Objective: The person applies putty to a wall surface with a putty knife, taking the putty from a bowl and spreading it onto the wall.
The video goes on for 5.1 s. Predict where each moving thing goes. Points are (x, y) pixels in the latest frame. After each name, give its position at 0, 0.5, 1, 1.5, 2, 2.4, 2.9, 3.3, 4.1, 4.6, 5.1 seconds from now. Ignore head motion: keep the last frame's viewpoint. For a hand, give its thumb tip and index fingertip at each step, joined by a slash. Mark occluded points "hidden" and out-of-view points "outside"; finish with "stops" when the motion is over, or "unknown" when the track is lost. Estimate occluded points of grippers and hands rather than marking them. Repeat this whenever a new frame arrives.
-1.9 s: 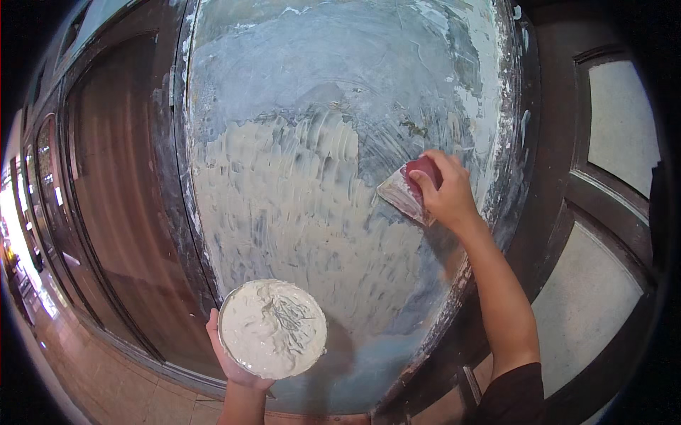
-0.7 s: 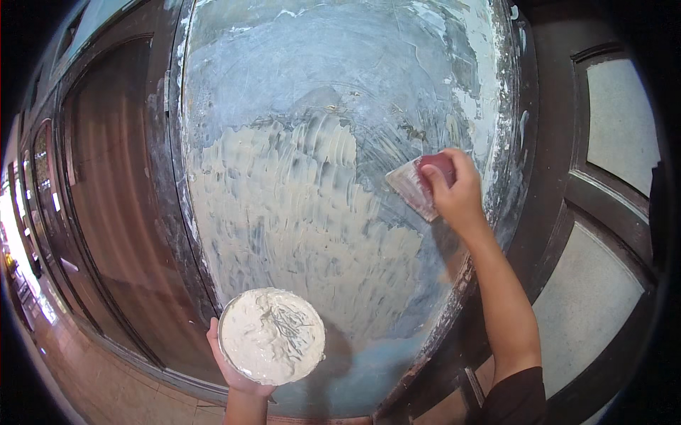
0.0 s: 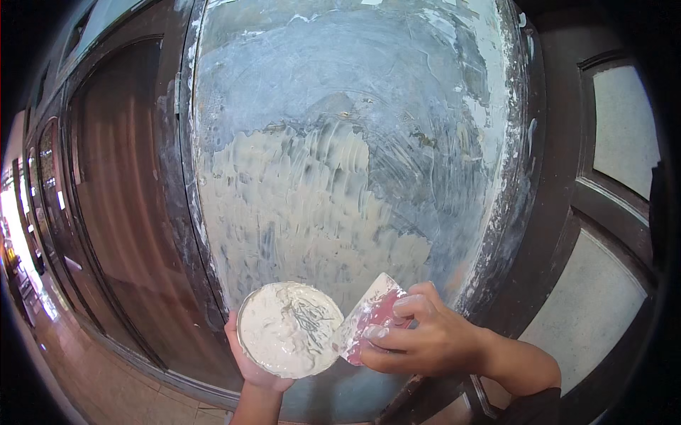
round bowl of white putty: (291, 329) (290, 330) (292, 337) (297, 347) (302, 345) (294, 341) (293, 343) stops
red putty knife: (370, 318) (363, 329) (350, 340) (346, 344) (386, 302) (435, 225) (426, 212) (428, 209) (428, 200) (432, 207) (442, 211)
left hand: (229, 311)/(279, 288) (232, 313)/(282, 292) (236, 320)/(285, 300) (243, 329)/(293, 311) (249, 328)/(299, 311) (240, 329)/(280, 308) (238, 333)/(278, 311) (238, 339)/(275, 315) (234, 341)/(273, 317) unknown
right hand: (382, 357)/(362, 358) (373, 371)/(356, 372) (364, 373)/(343, 375) (363, 365)/(343, 365) (412, 312)/(401, 307) (442, 215)/(452, 202) (430, 200)/(439, 187) (433, 197)/(441, 184) (433, 186)/(442, 177) (437, 190)/(446, 182) (451, 198)/(458, 189)

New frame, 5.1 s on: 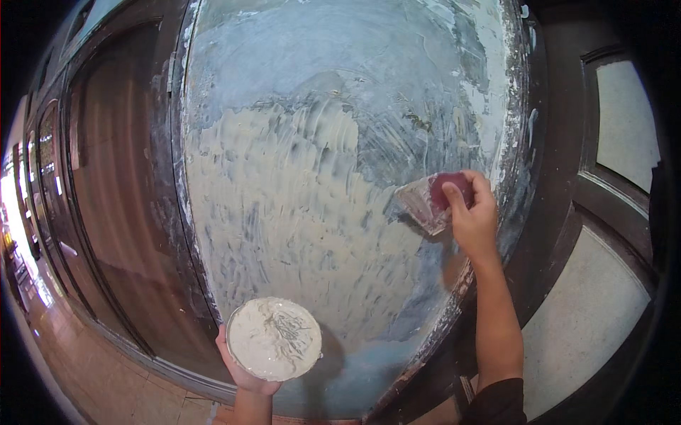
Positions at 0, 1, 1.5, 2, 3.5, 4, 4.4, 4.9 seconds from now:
round bowl of white putty: (273, 339) (282, 339) (296, 344) (285, 345) (281, 339) (282, 335) (275, 329) (278, 331)
red putty knife: (434, 200) (337, 316) (351, 304) (427, 224) (423, 212) (361, 313) (350, 330) (341, 330)
left hand: (217, 326)/(259, 304) (221, 322)/(270, 298) (233, 327)/(280, 306) (224, 329)/(271, 308) (223, 325)/(267, 303) (223, 320)/(270, 297) (215, 317)/(259, 294) (219, 318)/(265, 293)
right hand: (444, 187)/(452, 178) (354, 342)/(335, 342) (368, 326)/(350, 323) (435, 211)/(447, 197) (432, 198)/(444, 185) (379, 333)/(368, 330) (359, 368)/(349, 367) (355, 359)/(338, 361)

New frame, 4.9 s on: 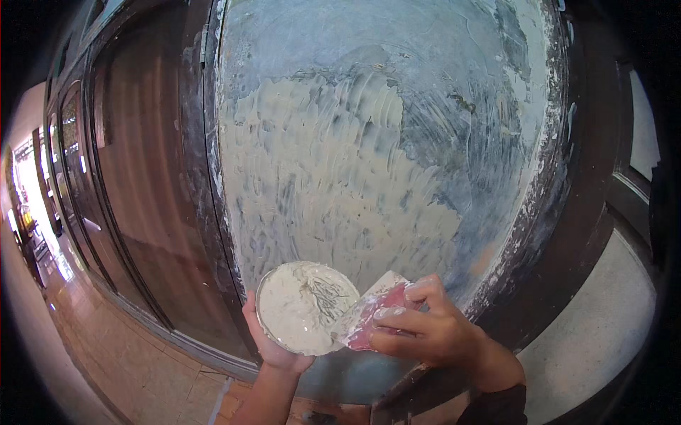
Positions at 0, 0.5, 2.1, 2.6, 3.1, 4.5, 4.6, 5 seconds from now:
round bowl of white putty: (308, 308) (313, 311) (292, 312) (293, 310) hidden (278, 333) (276, 328) (261, 324)
red putty knife: (375, 310) (375, 292) (454, 212) (467, 206) (487, 202) (396, 262) (363, 271) (332, 283)
left hand: (247, 292)/(297, 268) (252, 292)/(304, 269) (231, 298)/(277, 276) (234, 295)/(280, 274) unknown
right hand: (386, 342)/(369, 343) (390, 322)/(373, 318) (466, 196)/(478, 184) (474, 194)/(487, 186) (491, 190)/(503, 187) (406, 260)/(406, 248) (392, 278)/(381, 269) (340, 338)/(333, 314)

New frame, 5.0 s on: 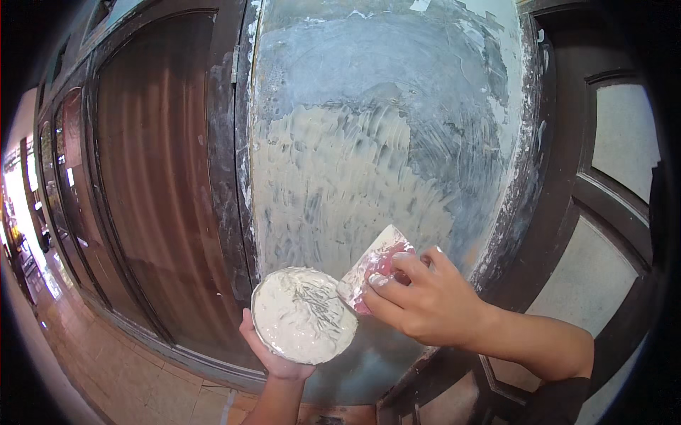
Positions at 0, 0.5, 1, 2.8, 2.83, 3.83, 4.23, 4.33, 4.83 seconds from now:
round bowl of white putty: (304, 316) (298, 318) (295, 319) (288, 330) (288, 329) (279, 330) stops
red putty knife: (375, 269) (369, 268) (360, 266) (455, 140) (456, 142) (470, 204) (470, 205) (473, 197) (476, 196)
left hand: (241, 310)/(287, 278) (235, 338)/(272, 289) (233, 341)/(270, 291) (222, 344)/(255, 299) (222, 343)/(254, 298) (221, 340)/(242, 304) (217, 342)/(242, 304) (217, 339)/(246, 301) (224, 342)/(243, 305)
right hand: (384, 311)/(377, 293) (375, 324)/(363, 307) (363, 322)/(365, 312) (466, 123)/(468, 119) (464, 125)/(466, 121) (471, 196)/(480, 189) (472, 198)/(482, 191) (475, 190)/(485, 185) (478, 187)/(488, 183)

